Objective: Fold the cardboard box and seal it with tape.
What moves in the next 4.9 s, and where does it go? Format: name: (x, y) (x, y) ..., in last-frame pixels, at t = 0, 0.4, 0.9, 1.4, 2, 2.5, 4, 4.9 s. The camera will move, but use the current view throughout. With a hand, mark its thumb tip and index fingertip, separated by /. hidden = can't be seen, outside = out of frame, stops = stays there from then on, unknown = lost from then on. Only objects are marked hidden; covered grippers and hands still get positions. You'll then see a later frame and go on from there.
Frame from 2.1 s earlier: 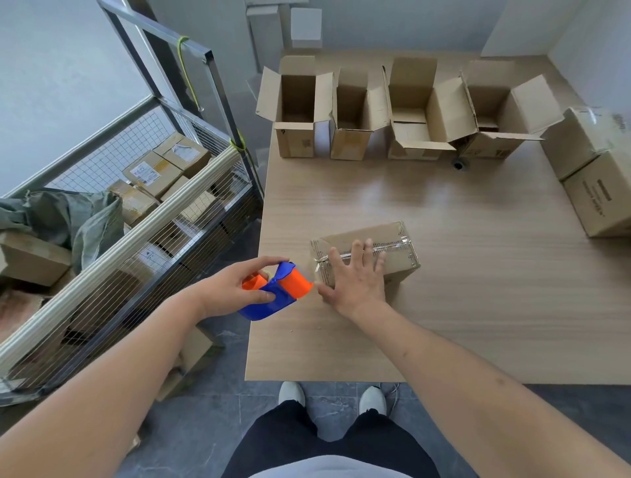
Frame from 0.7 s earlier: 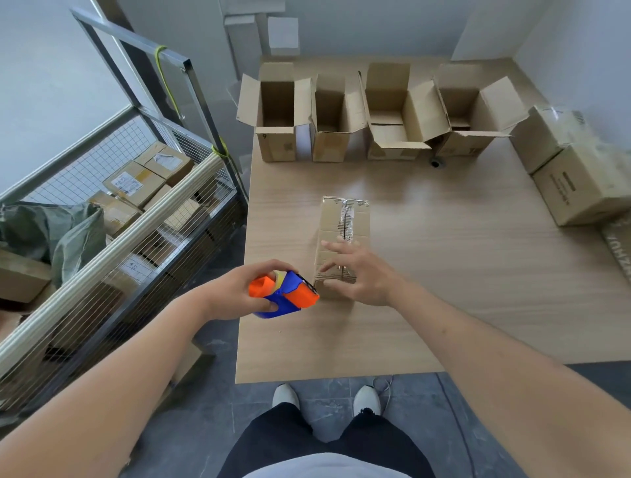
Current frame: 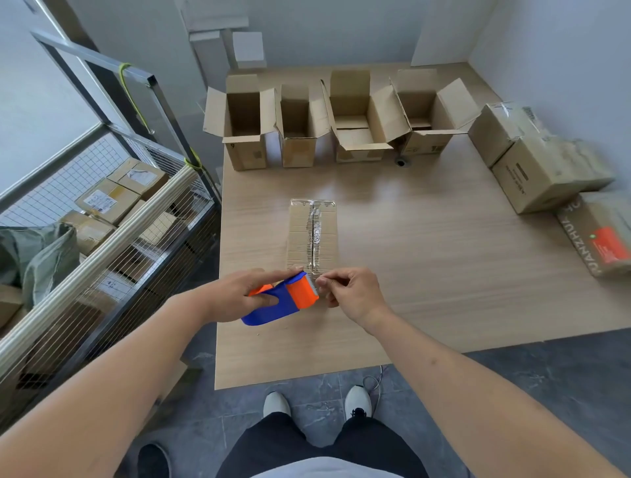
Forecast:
blue and orange tape dispenser: (279, 299) (253, 293) (254, 281) (271, 278) (244, 288) (260, 294) (266, 301) (266, 301)
narrow taped cardboard box: (313, 244) (313, 244) (313, 244) (317, 231) (316, 234) (317, 233) (348, 247) (351, 255)
left hand: (275, 299)/(299, 267) (251, 285)/(275, 264) (259, 272)/(280, 257) (273, 270)/(296, 256) (244, 278)/(263, 262) (268, 273)/(268, 276) (335, 300)/(337, 287) (333, 302)/(338, 286)
right hand: (322, 283)/(320, 285) (352, 274)/(349, 276) (343, 275)/(339, 277) (314, 275)/(309, 245) (315, 273)/(302, 251) (299, 274)/(301, 256) (357, 292)/(340, 258) (379, 288)/(380, 285)

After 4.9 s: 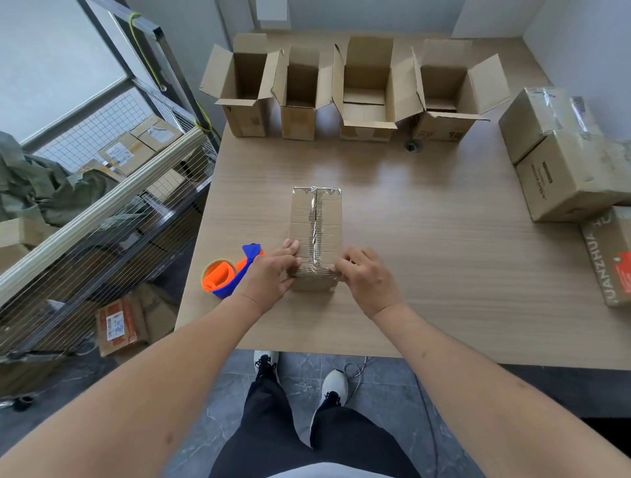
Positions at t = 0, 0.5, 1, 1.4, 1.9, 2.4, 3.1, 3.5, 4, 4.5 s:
narrow taped cardboard box: (317, 238) (315, 236) (316, 237) (317, 244) (334, 262) (319, 256) (326, 252) (326, 251) (324, 248) (323, 246)
left hand: (290, 282)/(298, 267) (285, 281)/(300, 262) (292, 282)/(306, 262) (299, 280)/(321, 268) (300, 266)/(317, 251) (296, 304)/(302, 265) (312, 308)/(313, 268) (317, 308)/(315, 269) (298, 286)/(316, 266) (297, 287)/(315, 263)
right hand: (341, 276)/(340, 273) (341, 278)/(342, 255) (352, 277)/(346, 242) (319, 297)/(353, 240) (372, 274)/(352, 245) (341, 287)/(334, 232) (332, 306)/(328, 278) (320, 315)/(326, 276) (341, 295)/(334, 263) (326, 289)/(326, 254)

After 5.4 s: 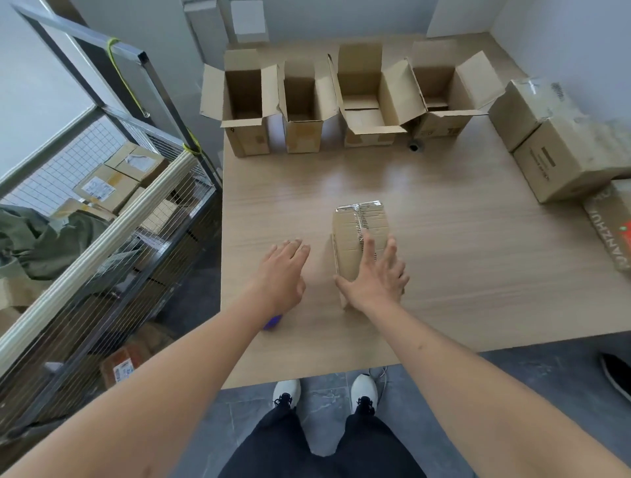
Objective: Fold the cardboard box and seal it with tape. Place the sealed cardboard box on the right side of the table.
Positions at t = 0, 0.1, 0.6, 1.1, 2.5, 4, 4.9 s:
narrow taped cardboard box: (361, 250) (365, 250) (382, 231) (472, 225) (560, 244) (590, 233) (590, 233)
left hand: (300, 274)/(304, 239) (296, 267)/(302, 233) (313, 223)/(324, 189) (441, 215)/(450, 178) (601, 208)/(591, 195) (495, 105)/(480, 93) (421, 128)/(415, 117)
right hand: (333, 278)/(365, 235) (334, 271)/(363, 231) (346, 246)/(382, 206) (480, 251)/(534, 201) outside (510, 110)/(507, 103) (460, 126)/(449, 122)

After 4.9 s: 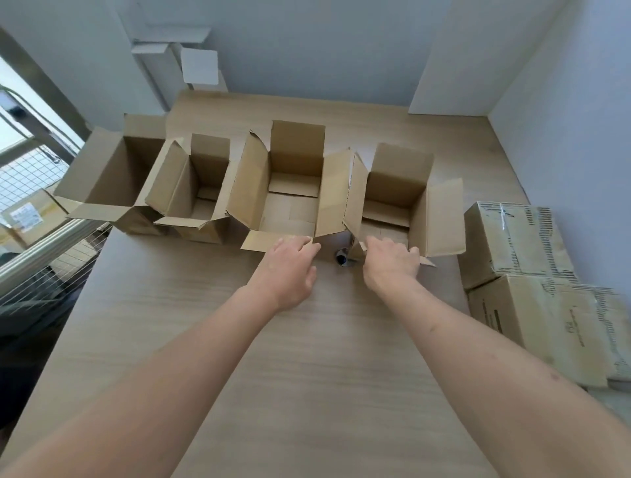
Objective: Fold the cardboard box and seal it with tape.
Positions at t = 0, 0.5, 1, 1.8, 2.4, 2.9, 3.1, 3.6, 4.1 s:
blue and orange tape dispenser: (51, 457) (51, 457) (51, 457) (51, 457) (51, 457) (51, 457) (51, 457) (51, 457) (74, 449)
wider brown cardboard box: (396, 212) (379, 298) (278, 356) (228, 410) (235, 392) (217, 398) (204, 409) (178, 412) (185, 398)
left hand: (312, 265)/(315, 244) (292, 331)/(293, 299) (177, 387)/(191, 352) outside/(163, 446) (184, 431)/(203, 396) (186, 440)/(140, 367) (175, 450)/(125, 377) (93, 445)/(81, 412) outside/(44, 436)
right hand: (378, 263)/(371, 251) (346, 347)/(344, 354) (275, 437)/(256, 428) (271, 471)/(231, 405) (260, 430)/(296, 351) (230, 389)/(282, 339) (212, 385)/(245, 344) (197, 414)/(218, 405) (195, 409)/(212, 384)

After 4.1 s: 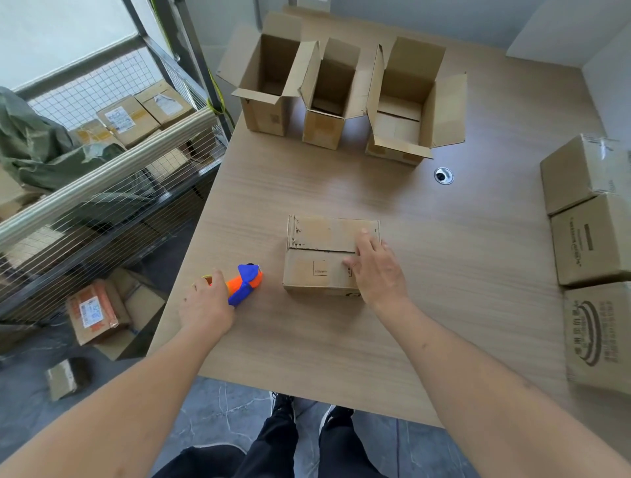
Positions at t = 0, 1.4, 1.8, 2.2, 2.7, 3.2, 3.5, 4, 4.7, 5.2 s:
blue and orange tape dispenser: (236, 285) (300, 280) (303, 290) (279, 289) (287, 289) (290, 290) (290, 289) (238, 283) (217, 291) (204, 278)
wider brown cardboard box: (329, 255) (316, 287) (316, 287) (316, 287) (316, 287) (316, 287) (311, 286) (305, 286) (310, 286) (308, 276)
left hand: (231, 308)/(214, 272) (267, 283)/(318, 265) (300, 295)/(321, 269) (270, 297)/(297, 268) (282, 282)/(309, 259) (283, 285)/(309, 261) (285, 285)/(309, 261) (248, 278)/(274, 265) (230, 282)/(246, 272) (217, 267)/(231, 257)
right hand: (347, 259)/(358, 244) (333, 283)/(319, 277) (331, 282)/(326, 280) (355, 289)/(350, 290) (375, 284)/(376, 288) (362, 286)/(369, 273) (346, 267)/(348, 245) (342, 269)/(344, 244) (253, 278)/(297, 249) (259, 291)/(281, 249)

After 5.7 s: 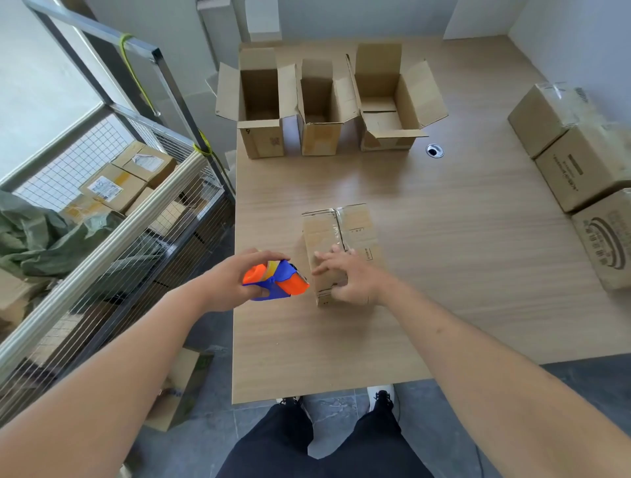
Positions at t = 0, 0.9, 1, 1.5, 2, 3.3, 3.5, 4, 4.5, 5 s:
blue and orange tape dispenser: (274, 281) (318, 284) (321, 284) (331, 284) (340, 296) (303, 302) (301, 306) (298, 303) (299, 309) (280, 306)
left hand: (263, 295)/(286, 259) (305, 297)/(336, 264) (308, 298)/(338, 265) (315, 296)/(350, 261) (330, 304)/(358, 264) (308, 289)/(324, 275) (307, 292)/(323, 278) (303, 291)/(316, 275) (299, 299)/(317, 279) (280, 297)/(299, 279)
right hand: (338, 290)/(312, 270) (347, 284)/(345, 277) (348, 286)/(348, 278) (361, 259)/(354, 274) (368, 271)/(367, 272) (403, 276)/(403, 277) (398, 280)/(396, 279) (388, 273)/(394, 256) (343, 288)/(340, 257) (342, 289)/(338, 258)

